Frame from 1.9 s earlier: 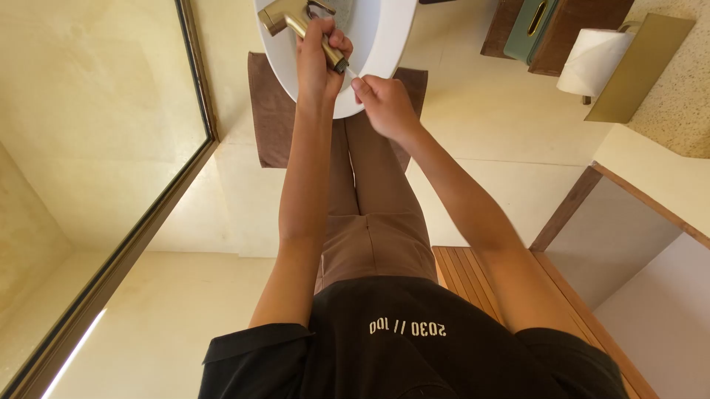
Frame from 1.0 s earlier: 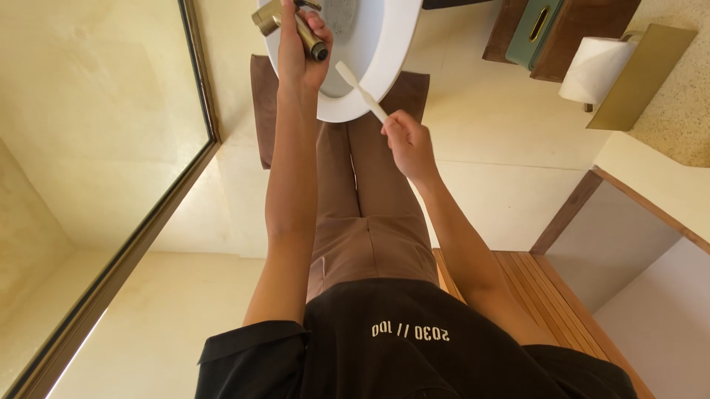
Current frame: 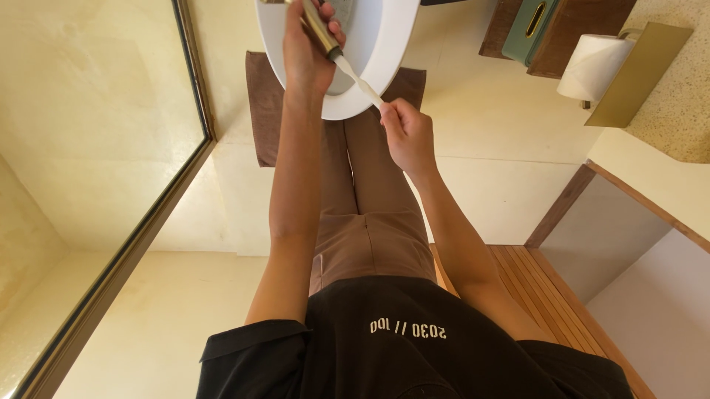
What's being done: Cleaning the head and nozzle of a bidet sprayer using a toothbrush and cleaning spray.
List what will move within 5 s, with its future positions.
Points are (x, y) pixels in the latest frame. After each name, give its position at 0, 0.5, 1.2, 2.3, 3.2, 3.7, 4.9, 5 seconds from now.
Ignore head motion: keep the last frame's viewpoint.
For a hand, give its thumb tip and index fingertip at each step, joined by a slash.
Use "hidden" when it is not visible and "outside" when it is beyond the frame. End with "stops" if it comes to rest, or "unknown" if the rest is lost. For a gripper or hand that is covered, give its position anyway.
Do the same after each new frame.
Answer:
brass bidet sprayer: (314, 22) (328, 35) (525, 176) outside outside outside outside outside
white toothbrush: (363, 85) hidden hidden hidden outside outside hidden hidden
left hand: outside/(313, 6) (339, 31)/(348, 36) (533, 178)/(523, 184) outside outside outside outside outside
right hand: (384, 105)/(385, 125) (366, 88)/(372, 89) (522, 232)/(517, 226) (695, 311)/(689, 308) outside outside outside outside

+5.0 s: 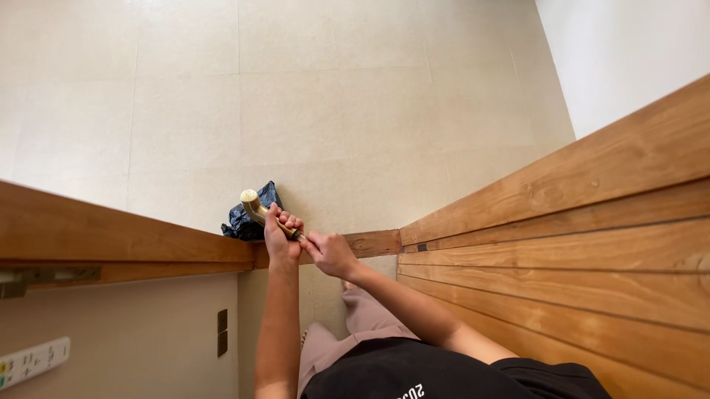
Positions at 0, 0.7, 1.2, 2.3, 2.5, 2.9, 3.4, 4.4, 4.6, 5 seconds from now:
brass bidet sprayer: (263, 214) (304, 110) (331, 41) (328, 26) (330, 41) (347, 42) (366, 97) (439, 275) (457, 378) outside
white toothbrush: hidden (329, 144) (340, 74) (339, 59) (340, 66) (351, 80) (372, 134) hidden hidden outside
left hand: (272, 204)/(277, 214) (312, 106)/(313, 112) (339, 40)/(337, 47) (339, 24)/(335, 32) (341, 38)/(338, 46) (356, 41)/(354, 49) (378, 98)/(372, 104) (437, 292)/(432, 293) (457, 394)/(444, 393) outside
right hand: (303, 242)/(311, 246) (335, 147)/(332, 157) (338, 76)/(342, 81) (338, 61)/(344, 62) (340, 72)/(345, 73) (355, 74)/(354, 82) (369, 138)/(375, 141) (397, 302)/(400, 307) (395, 389)/(393, 394) outside

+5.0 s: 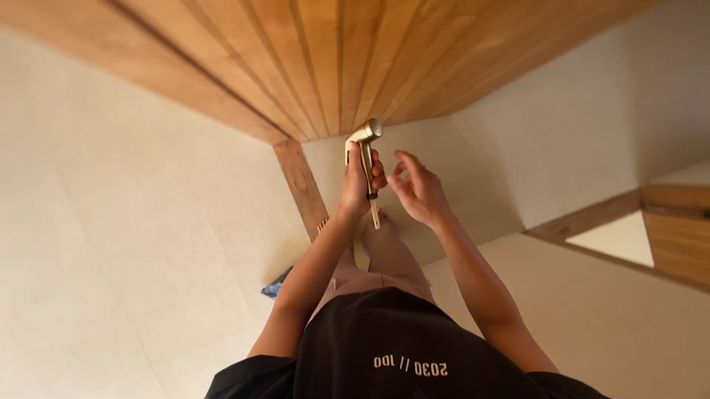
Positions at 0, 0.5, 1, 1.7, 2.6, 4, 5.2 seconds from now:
brass bidet sprayer: (365, 152) (432, 108) (494, 74) (639, 179) outside outside outside
white toothbrush: (375, 213) (404, 158) (461, 110) hidden outside outside outside
left hand: (349, 141)/(374, 154) (428, 97)/(433, 124) (497, 68)/(489, 90) (642, 189)/(634, 190) outside outside outside
right hand: (386, 179)/(391, 157) (437, 146)/(442, 142) (465, 105)/(450, 112) (607, 193)/(598, 198) outside outside outside

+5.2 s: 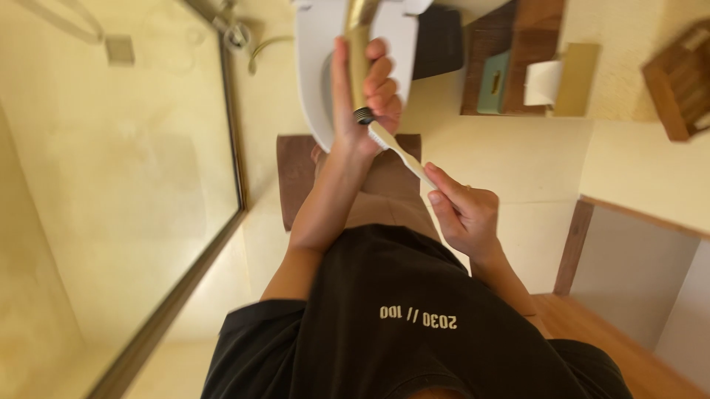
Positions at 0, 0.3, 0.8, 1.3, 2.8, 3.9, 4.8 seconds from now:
brass bidet sprayer: (357, 55) (397, 79) (447, 79) (451, 73) (343, 115) (348, 114) (352, 111)
white toothbrush: (406, 158) (539, 103) outside outside hidden hidden hidden
blue cleaning spray bottle: hidden hidden outside outside (388, 137) (388, 141) (382, 145)
left hand: (336, 41)/(370, 57) (393, 59)/(402, 81) (442, 69)/(450, 86) (444, 63)/(456, 78) (337, 103)/(347, 121) (339, 108)/(353, 112) (344, 105)/(357, 111)
right hand: (432, 189)/(432, 163) (542, 136)/(546, 130) outside outside (369, 118)/(367, 117) (373, 134)/(369, 121) (367, 134)/(366, 122)

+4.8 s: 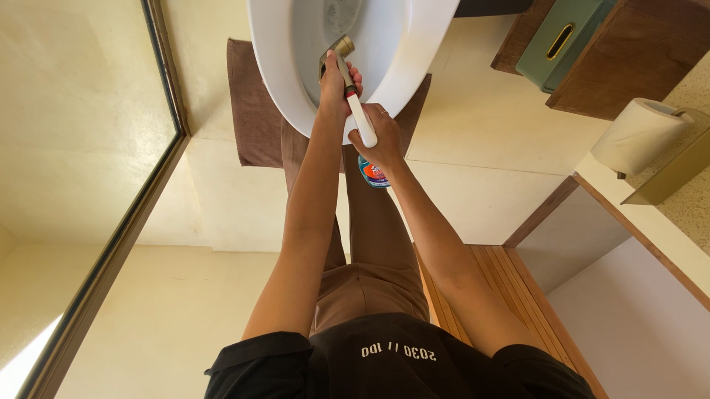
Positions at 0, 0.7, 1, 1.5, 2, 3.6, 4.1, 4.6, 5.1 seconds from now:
brass bidet sprayer: (341, 62) (337, 71) (338, 70) (335, 68) (332, 71) (314, 51) (342, 72) (334, 83) (329, 68)
left hand: (328, 50)/(348, 64) (323, 59)/(344, 69) (322, 59)/(343, 69) (320, 57)/(342, 66) (323, 58)/(337, 70) (299, 52)/(311, 60) (322, 75)/(328, 89) (302, 92)/(298, 90) (299, 77)/(303, 76)
right hand: (354, 130)/(357, 109) (355, 136)/(356, 113) (355, 135)/(359, 121) (355, 136)/(357, 114) (355, 146)/(360, 110) outside (417, 99)/(412, 85) (328, 69)/(325, 80) (324, 54)/(322, 62)

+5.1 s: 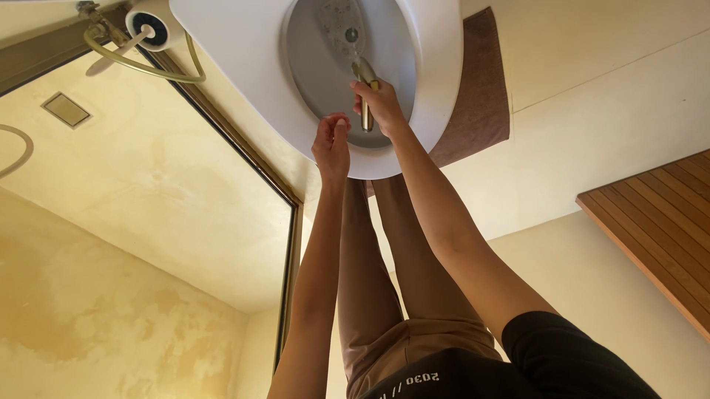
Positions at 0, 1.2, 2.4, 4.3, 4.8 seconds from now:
brass bidet sprayer: (365, 91) (398, 138) (411, 154) (377, 111) (367, 119)
left hand: (340, 121)/(344, 117) (349, 129)/(350, 121) (385, 141)/(399, 124) (389, 97)/(378, 86) (372, 108)/(360, 100)
right hand: (353, 82)/(357, 90) (421, 109)/(376, 127) (423, 127)/(386, 142) unknown

